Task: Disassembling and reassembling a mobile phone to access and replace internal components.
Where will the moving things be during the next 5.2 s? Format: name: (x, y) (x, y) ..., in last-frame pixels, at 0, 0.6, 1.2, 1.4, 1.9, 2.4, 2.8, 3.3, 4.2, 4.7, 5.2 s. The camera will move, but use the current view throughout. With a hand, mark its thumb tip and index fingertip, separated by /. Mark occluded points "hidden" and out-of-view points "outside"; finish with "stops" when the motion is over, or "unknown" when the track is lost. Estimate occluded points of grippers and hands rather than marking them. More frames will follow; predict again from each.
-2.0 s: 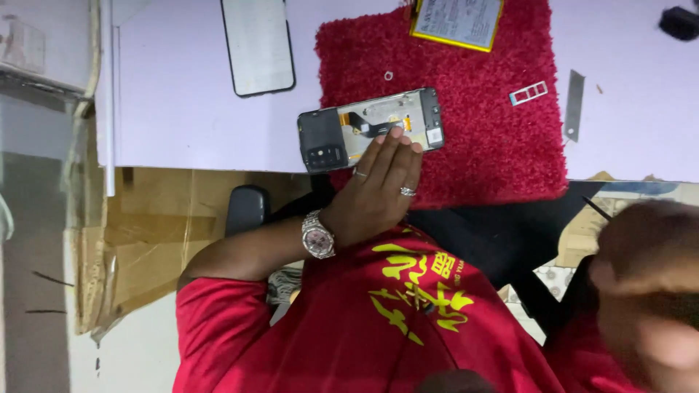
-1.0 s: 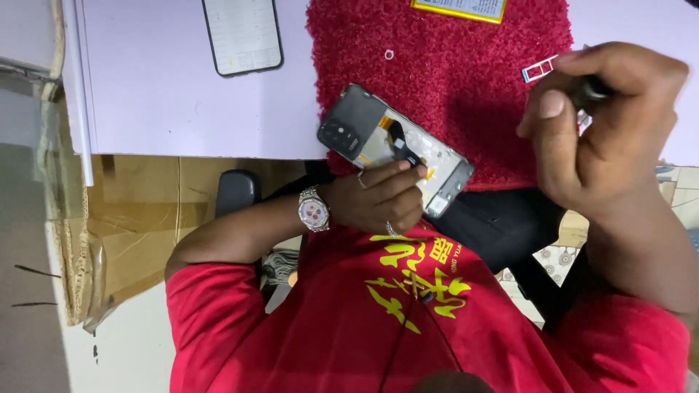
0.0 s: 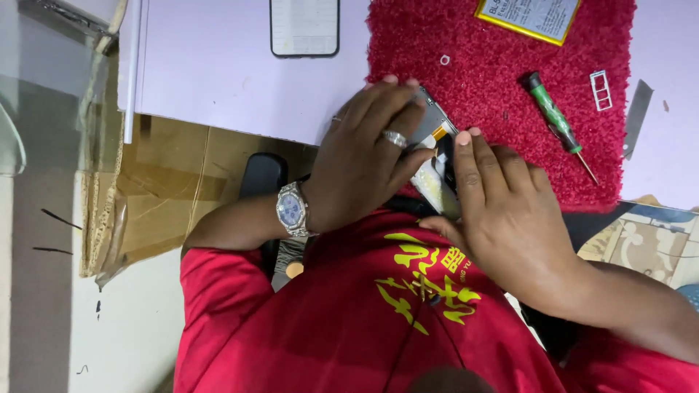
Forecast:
opened phone body: (435, 158) (436, 165) (436, 160) (435, 158) (441, 147) (448, 148) (448, 147) (446, 146) (445, 145) (437, 141) (425, 136)
black camera and motherboard cover: (426, 112) (427, 113) (427, 112) (420, 109) (380, 84) (344, 61) stops
yellow-edged battery: (529, 13) (529, 13) (529, 13) (529, 13) (529, 13) (514, 84) (502, 140) (459, 155) (455, 153) (446, 147) (426, 145)
left hand: (433, 150)/(426, 113) (432, 136)/(424, 93) (431, 132)/(425, 85) (426, 126)/(419, 78) (387, 75)/(377, 39) (409, 161)/(421, 104) (420, 165)/(421, 106) (418, 165)/(419, 104) (418, 163)/(421, 104) (444, 192)/(431, 150) (425, 183)/(420, 149)
right hand: (420, 222)/(463, 134) (417, 205)/(457, 138) (415, 203)/(457, 129) (415, 204)/(456, 130) (470, 156)/(498, 71) unknown

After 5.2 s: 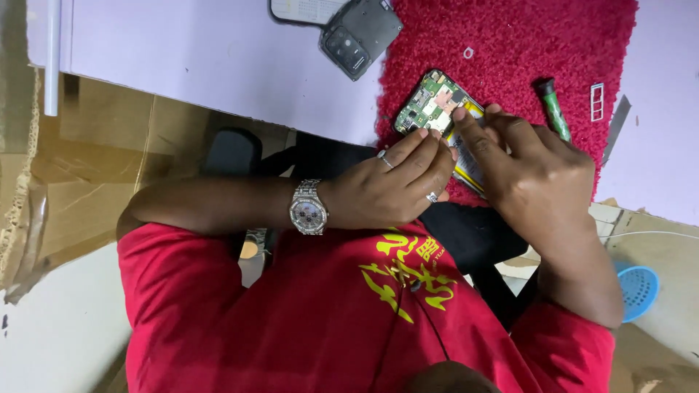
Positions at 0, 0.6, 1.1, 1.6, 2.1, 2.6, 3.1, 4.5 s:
opened phone body: (457, 136) (459, 137) (461, 144) (461, 143) (452, 131) (473, 140) (477, 143) (472, 155)
yellow-edged battery: (470, 151) (473, 146) (483, 165) (480, 162) (485, 169) stops
left hand: (453, 187)/(449, 150) (460, 193)/(451, 152) (467, 199)/(455, 153) (464, 199)/(451, 153) (467, 197)/(453, 155) (465, 196)/(458, 155) (436, 139)/(444, 114) (445, 161)/(438, 161)
right hand: (483, 126)/(458, 109) (484, 139)/(459, 117) (496, 133)/(472, 108) (486, 133)/(459, 112) (466, 149)/(452, 114) (548, 33)/(539, 40) (512, 37)/(500, 40) (470, 171)/(469, 147)

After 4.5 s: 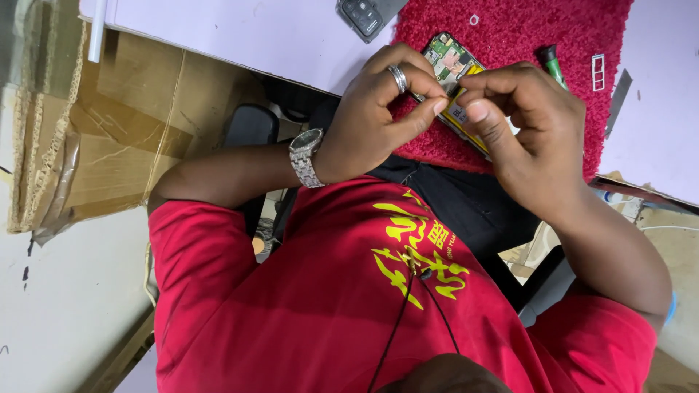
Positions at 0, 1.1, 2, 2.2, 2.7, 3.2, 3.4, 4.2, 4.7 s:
opened phone body: (470, 100) (470, 100) (470, 100) (471, 94) (470, 81) stops
small orange flex cable: (452, 98) (455, 126) (474, 120) (469, 108) (450, 91) stops
left hand: (444, 100)/(438, 98) (450, 112)/(445, 117) (444, 95)/(441, 88) (446, 93)/(431, 96) (430, 101)/(426, 92) (436, 97)/(446, 83) (427, 95)/(439, 87) (432, 105)/(439, 92) (428, 102)/(432, 98)
right hand: (467, 104)/(467, 87) (470, 122)/(473, 121) (487, 118)/(487, 122) (484, 105)/(480, 109) (457, 91)/(463, 103) (460, 94)/(457, 97) (459, 95)/(456, 95) (467, 97)/(465, 98) (455, 105)/(459, 96)

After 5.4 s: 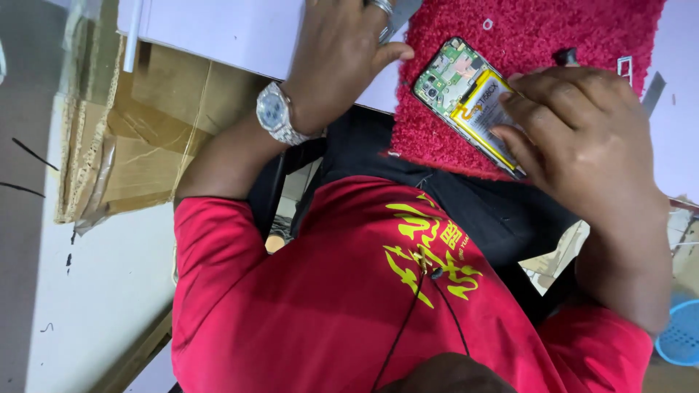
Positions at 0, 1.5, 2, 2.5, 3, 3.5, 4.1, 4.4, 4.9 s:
opened phone body: (481, 107) (482, 103) (479, 104) (478, 100) (474, 99) (474, 99) (461, 95) (455, 95) (448, 90)
black camera and motherboard cover: (402, 11) (460, 73) (452, 80) (450, 81) (455, 75) (542, 36) (448, 76) (445, 74) (445, 71)
yellow-edged battery: (494, 118) (489, 100) stops
left hand: (419, 47)/(382, 21) (423, 71)/(440, 38) (436, 89)/(447, 60) (437, 99)/(442, 73) (433, 64)/(447, 47) (426, 46)/(439, 25) (421, 46)/(434, 23) (421, 49)/(431, 26) (432, 67)/(436, 57)
right hand: (492, 124)/(509, 103) (480, 61)/(489, 35) (471, 56)/(484, 53) (464, 55)/(476, 50) (438, 105)/(476, 37) (646, 12)/(506, 47) (431, 101)/(463, 44) (416, 103)/(439, 54) (410, 121)/(436, 58)

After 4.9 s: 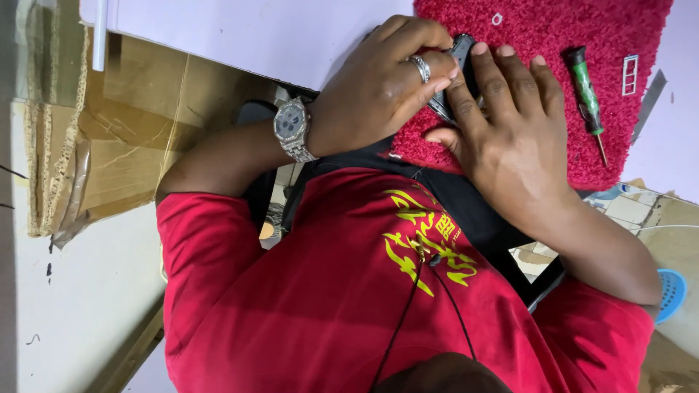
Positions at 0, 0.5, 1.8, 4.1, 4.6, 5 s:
opened phone body: (464, 100) (483, 104) (468, 204) (431, 88) stops
black camera and motherboard cover: (454, 71) (459, 76) (488, 169) (482, 48) stops
yellow-edged battery: (525, 132) (525, 132) (475, 228) (445, 101) (441, 101) (438, 104)
left hand: (449, 76)/(454, 65) (453, 85)/(441, 47) (484, 183)/(486, 149) (475, 56)/(486, 15) stops
right hand: (422, 131)/(450, 64) (439, 124)/(486, 42) (499, 190)/(499, 186) unknown

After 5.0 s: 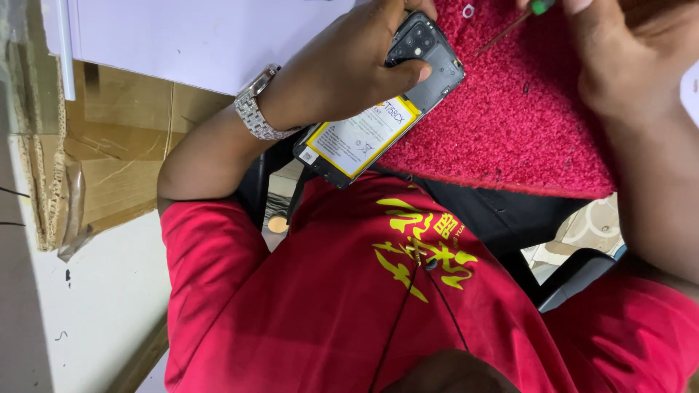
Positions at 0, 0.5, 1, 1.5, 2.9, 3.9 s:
green and black screwdriver: hidden (535, 14) (531, 17) (524, 109) (500, 86) (512, 81)
left hand: (423, 69)/(430, 25) (423, 71)/(431, 24) (423, 70)/(430, 25) (422, 67)/(427, 32) (420, 65)/(445, 58) (421, 63)/(445, 52)

